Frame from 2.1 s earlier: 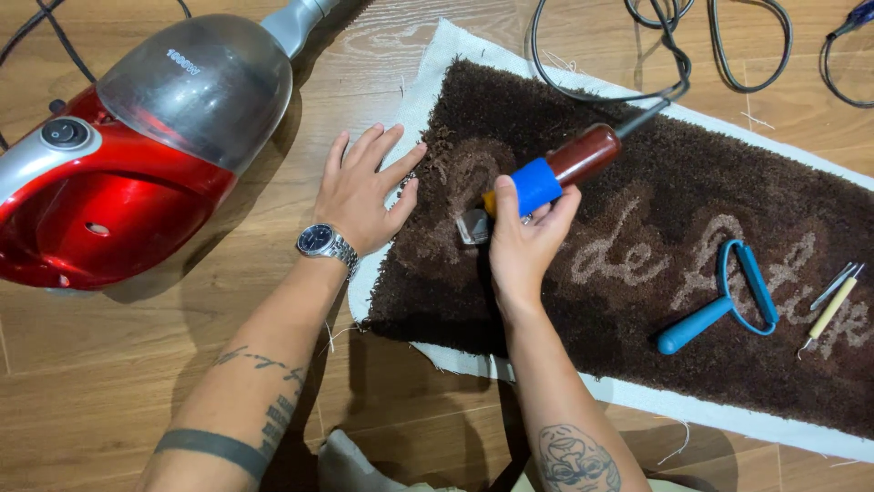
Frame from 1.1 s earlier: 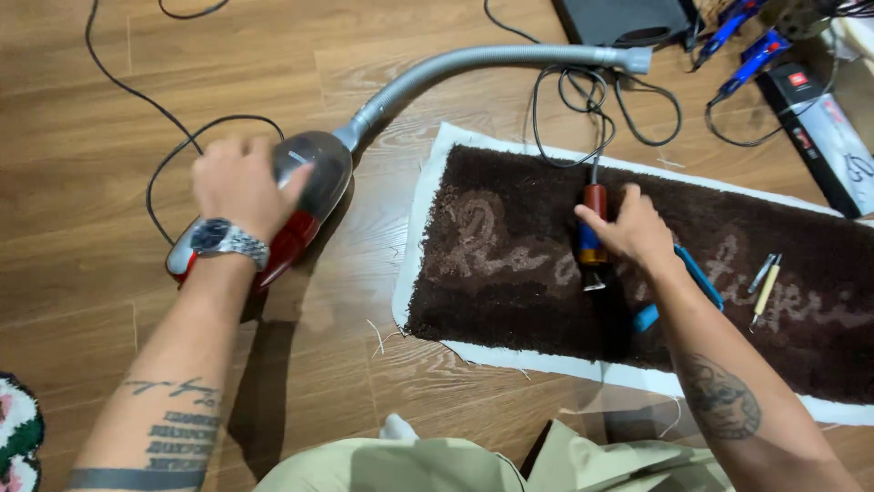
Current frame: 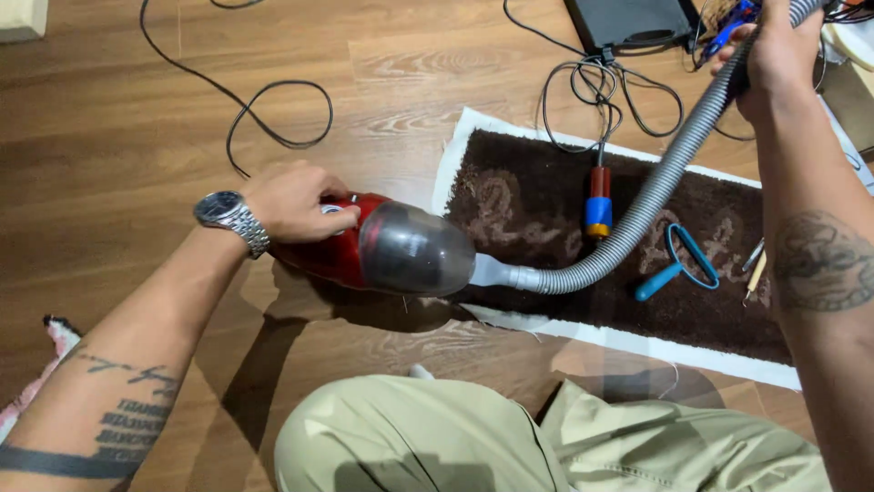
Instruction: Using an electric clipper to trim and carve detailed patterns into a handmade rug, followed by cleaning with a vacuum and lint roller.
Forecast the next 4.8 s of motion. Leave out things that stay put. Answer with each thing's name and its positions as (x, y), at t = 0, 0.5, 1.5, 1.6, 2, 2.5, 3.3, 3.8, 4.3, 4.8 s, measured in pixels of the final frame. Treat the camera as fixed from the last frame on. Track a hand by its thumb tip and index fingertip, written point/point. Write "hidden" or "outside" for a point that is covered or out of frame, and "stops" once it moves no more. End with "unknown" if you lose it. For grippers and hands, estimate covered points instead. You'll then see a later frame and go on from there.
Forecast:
red handheld vacuum with grey hose: (369, 243) (373, 272) (396, 244) (397, 245) (398, 243) (400, 244) (402, 242) (402, 245) (399, 250) (399, 255)
left hand: (348, 214)/(328, 211) (380, 234)/(348, 224) (391, 221)/(361, 210) (392, 222)/(358, 212) (391, 222)/(361, 211) (391, 221)/(359, 208) (395, 215)/(367, 206) (391, 223)/(357, 211) (385, 228)/(354, 217) (385, 228)/(353, 216)
right hand: outside (528, 189)/(528, 175) (544, 186)/(550, 170) (562, 154)/(588, 145) (577, 165)/(584, 155) (570, 188)/(576, 171) (511, 160)/(520, 146) (532, 206)/(529, 187) (522, 242)/(514, 226) (519, 241)/(516, 220)

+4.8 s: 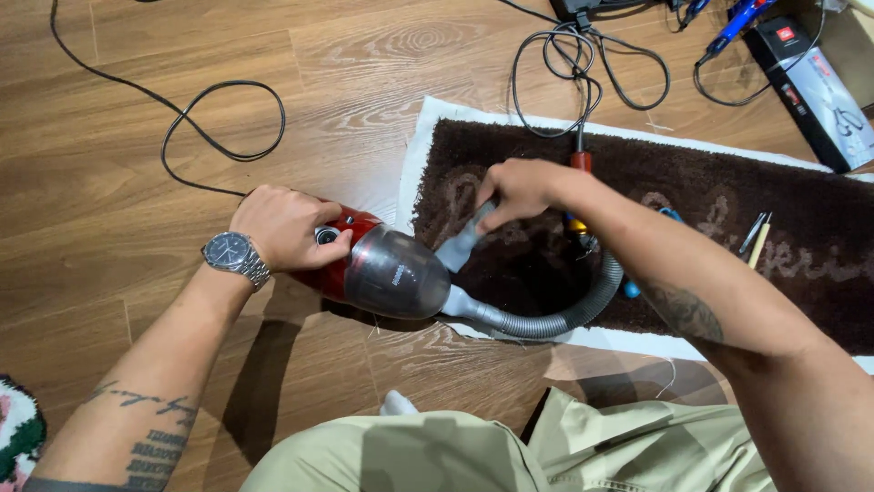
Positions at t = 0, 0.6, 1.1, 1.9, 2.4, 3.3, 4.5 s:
red electric clipper with blue grip tape: (578, 223) (578, 223) (578, 223) (578, 223) (578, 223) (578, 223) (561, 176)
red handheld vacuum with grey hose: (352, 260) (351, 256) (353, 254) (354, 252) (352, 250) (278, 196) (271, 137)
left hand: (345, 236)/(312, 227) (349, 234)/(315, 225) (347, 234)/(317, 226) (346, 229)/(316, 220) (346, 229)/(312, 225) (250, 158)/(235, 208) (474, 162)/(451, 120)
right hand: (481, 237)/(478, 217) (495, 168)/(504, 152) (540, 184)/(553, 167) (528, 186)/(544, 175) (562, 154)/(586, 147) (675, 129)/(659, 134) (557, 178)/(555, 182)

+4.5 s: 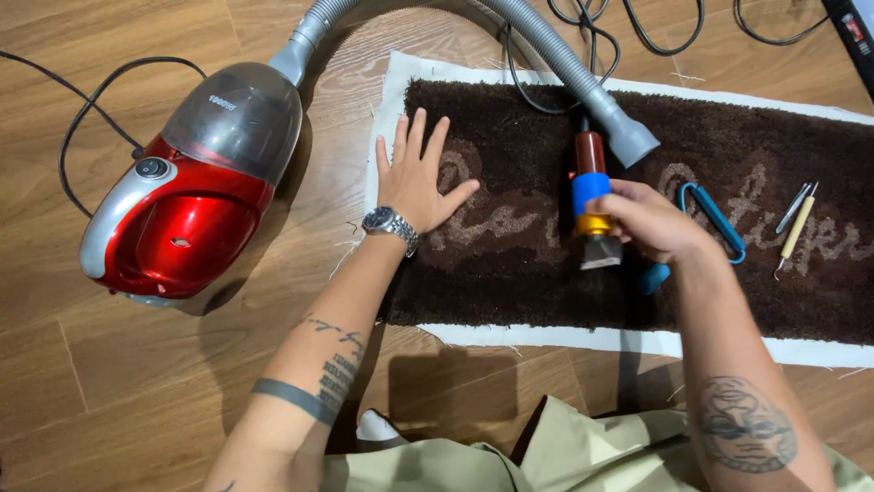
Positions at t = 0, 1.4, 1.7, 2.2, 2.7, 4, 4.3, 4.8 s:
red electric clipper with blue grip tape: (591, 193) (554, 156) (540, 134) (550, 132) (520, 136) (507, 137) stops
left hand: (476, 181)/(444, 121) (435, 207)/(425, 149) (431, 202)/(423, 149) stops
right hand: (587, 202)/(584, 203) (579, 124)/(554, 136) (568, 101)/(538, 115) (533, 137)/(531, 137) (495, 158)/(494, 145) (492, 169)/(487, 148) (492, 172)/(481, 151) (495, 167)/(488, 142)

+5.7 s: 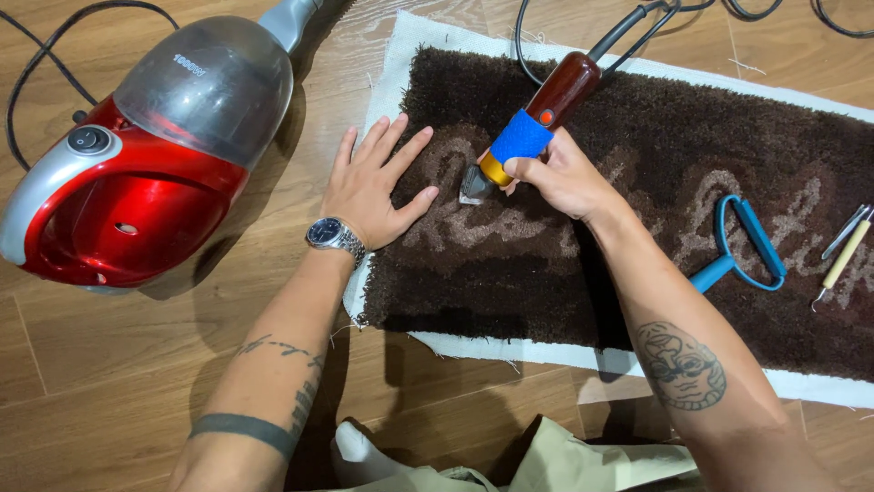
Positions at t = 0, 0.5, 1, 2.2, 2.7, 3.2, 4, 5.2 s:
red electric clipper with blue grip tape: (530, 128) (538, 131) (530, 137) (548, 177) (545, 179) (601, 156) (557, 114) (516, 121)
right hand: (506, 164)/(504, 155) (507, 162)/(508, 155) (500, 170)/(500, 172) (504, 194)/(523, 172) (499, 195)/(517, 178) (581, 146)/(590, 150) (517, 120)/(543, 101) (488, 146)/(496, 98)

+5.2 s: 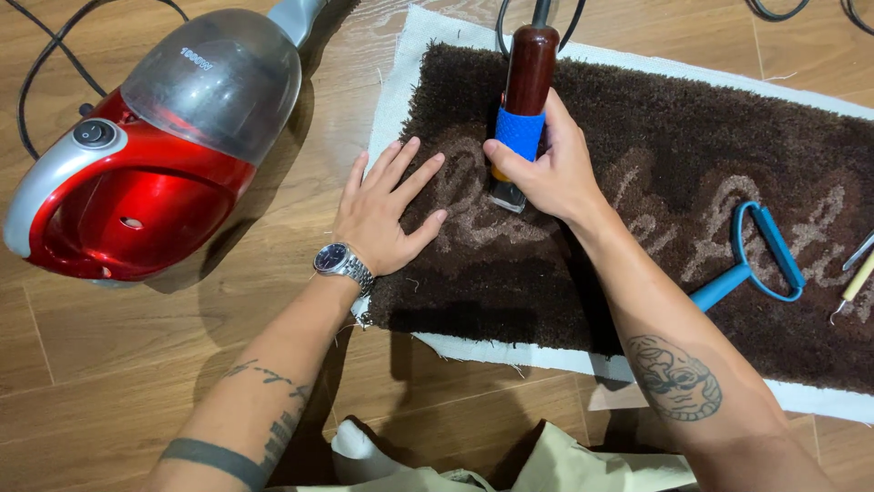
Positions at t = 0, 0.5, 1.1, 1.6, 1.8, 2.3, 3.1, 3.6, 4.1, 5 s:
red electric clipper with blue grip tape: (523, 122) (530, 120) (534, 141) (568, 137) (600, 120) (598, 149) (591, 204) (553, 265) (542, 264) (538, 255)
left hand: (440, 213)/(439, 156) (437, 214)/(439, 156) (440, 216)/(440, 156) (444, 218)/(438, 159) (478, 226)/(479, 175) (448, 161)/(439, 140) (457, 198)/(450, 145) stops
right hand: (494, 147)/(503, 98) (496, 140)/(513, 95) (487, 155)/(524, 127) (538, 131)/(561, 121) (582, 115)/(595, 118) (561, 140)/(596, 137) (560, 180)/(593, 192) (532, 236)/(560, 242) (525, 226)/(548, 242) (519, 217)/(542, 230)

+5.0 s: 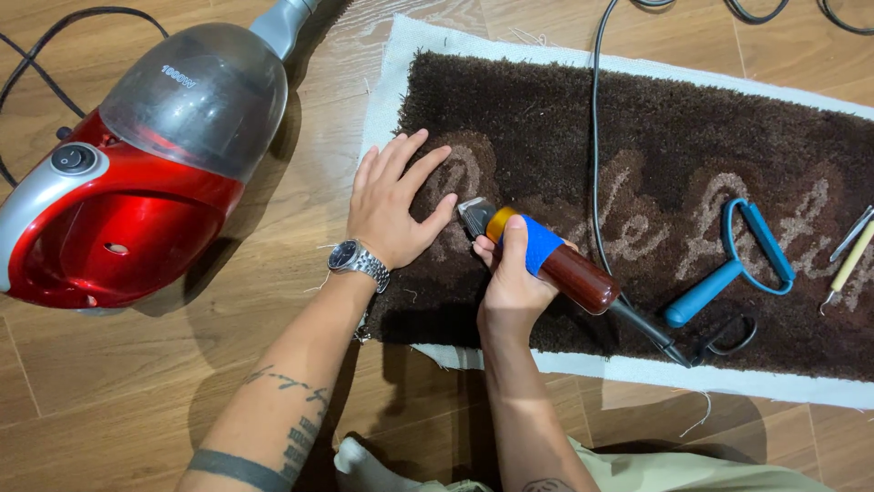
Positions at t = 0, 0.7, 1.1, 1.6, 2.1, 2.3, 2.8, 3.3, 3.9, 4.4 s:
red electric clipper with blue grip tape: (539, 253) (548, 241) (555, 227) (557, 212) (562, 194) (563, 189) (648, 163) (581, 226) (560, 226) (555, 218)
right hand: (519, 217)/(543, 229) (520, 209)/(549, 220) (519, 201)/(539, 211) (517, 198)/(533, 204) (520, 188)/(540, 191) (522, 184)/(536, 189) (618, 163)/(642, 157) (528, 206)/(577, 214) (507, 208)/(557, 210) (498, 205)/(556, 203)

